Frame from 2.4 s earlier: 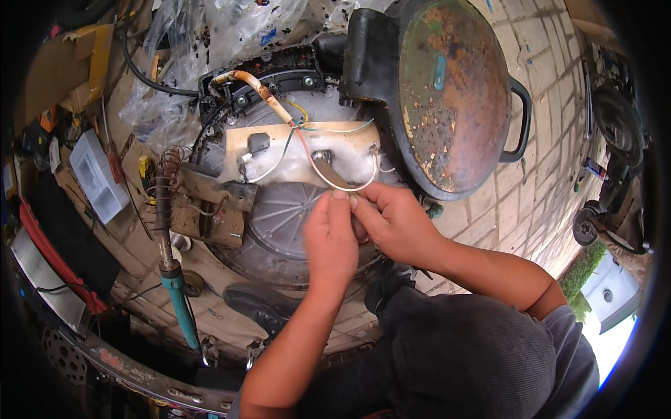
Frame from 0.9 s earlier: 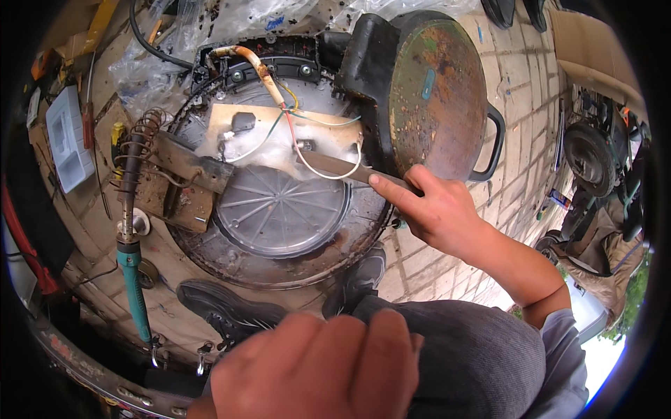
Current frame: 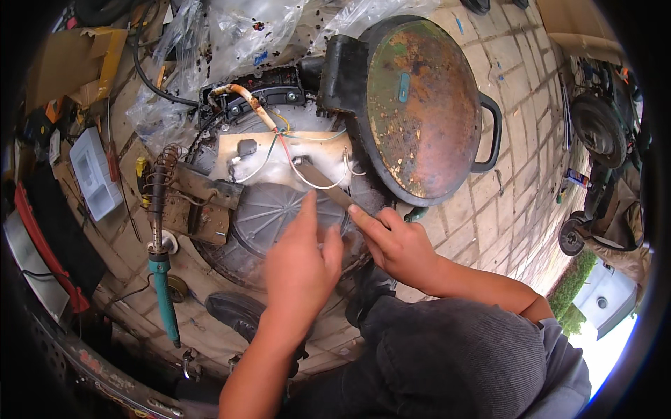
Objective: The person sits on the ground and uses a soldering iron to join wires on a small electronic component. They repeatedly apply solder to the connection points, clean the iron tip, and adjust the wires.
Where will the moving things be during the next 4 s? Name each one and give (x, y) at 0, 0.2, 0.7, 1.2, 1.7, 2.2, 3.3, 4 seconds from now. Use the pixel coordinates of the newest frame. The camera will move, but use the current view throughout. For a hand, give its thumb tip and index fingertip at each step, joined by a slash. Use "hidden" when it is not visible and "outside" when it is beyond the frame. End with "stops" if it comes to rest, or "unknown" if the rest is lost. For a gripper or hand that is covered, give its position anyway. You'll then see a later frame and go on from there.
flat metal file: (327, 186) (327, 188) (327, 188) (324, 182) (320, 179) (329, 188) (425, 252) hidden
left hand: (334, 231)/(313, 199) (338, 233)/(314, 194) (342, 233)/(324, 190) (345, 240)/(328, 205) (346, 240)/(332, 204) (351, 240)/(338, 205) (323, 326)/(308, 297) (159, 316)/(155, 298)
right hand: (366, 237)/(350, 206) (363, 237)/(348, 207) (357, 233)/(345, 205) (361, 233)/(348, 206) (361, 232)/(349, 203) (366, 234)/(351, 207) (432, 274)/(436, 260) (205, 311)/(225, 298)

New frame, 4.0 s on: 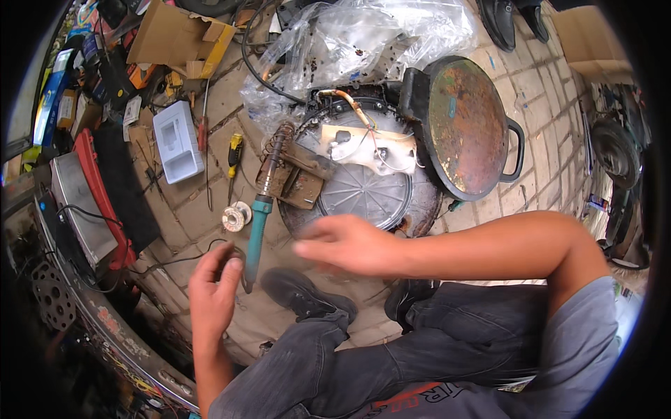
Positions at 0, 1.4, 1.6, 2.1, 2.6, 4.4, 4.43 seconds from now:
teal-handled soldering iron: (262, 204) (321, 252) (318, 249) (318, 250) (316, 255) (311, 276) (312, 278)
left hand: (236, 261)/(234, 248) (244, 225)/(230, 198) (244, 226)/(231, 199) (246, 225)/(231, 199) (244, 226)/(230, 199) (251, 239)/(230, 205) (253, 234)/(232, 198)
right hand: (299, 249)/(307, 250) (306, 279)/(324, 289) (303, 275)/(321, 286) (302, 274)/(318, 291) (300, 277)/(313, 291) (307, 303)/(321, 309) (307, 306)/(321, 311)

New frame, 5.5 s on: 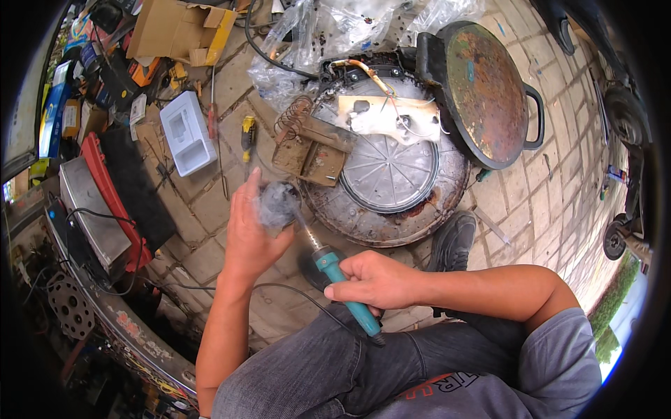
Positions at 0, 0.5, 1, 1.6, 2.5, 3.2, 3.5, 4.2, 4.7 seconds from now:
teal-handled soldering iron: (326, 260) (363, 272) (356, 276) (341, 261) (411, 230) (410, 208) (409, 206) (404, 208) (403, 207)
small round flux tin: (279, 205) (265, 199) (273, 201) (279, 205) (259, 230) (279, 245) (278, 248) (267, 238) (266, 237)
left hand: (285, 220)/(256, 168) (273, 217)/(234, 165) (279, 220)/(241, 164) (285, 227)/(252, 168) (274, 248)/(231, 202) (290, 262)/(264, 218) (286, 262)/(265, 219) (271, 256)/(253, 223) (271, 256)/(252, 223)
right hand: (325, 292)/(346, 300) (372, 300)/(365, 311) (361, 304)/(373, 309) (342, 290)/(361, 300) (392, 260)/(410, 271) (394, 231)/(411, 239) (394, 230)/(407, 238) (388, 229)/(398, 237) (390, 229)/(398, 236)

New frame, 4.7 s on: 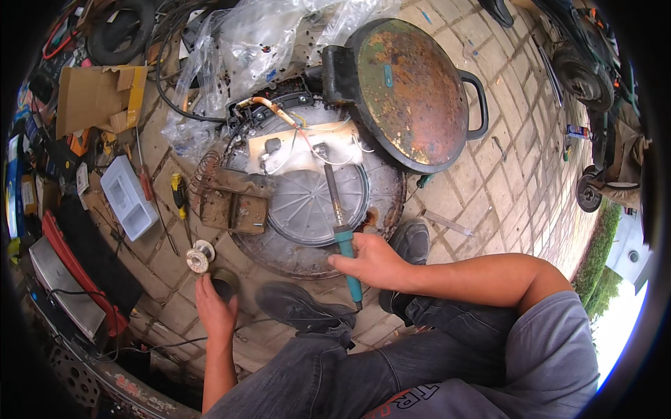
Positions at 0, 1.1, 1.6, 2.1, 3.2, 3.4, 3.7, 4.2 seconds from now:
left hand: (233, 299)/(206, 272) (251, 307)/(233, 287) stops

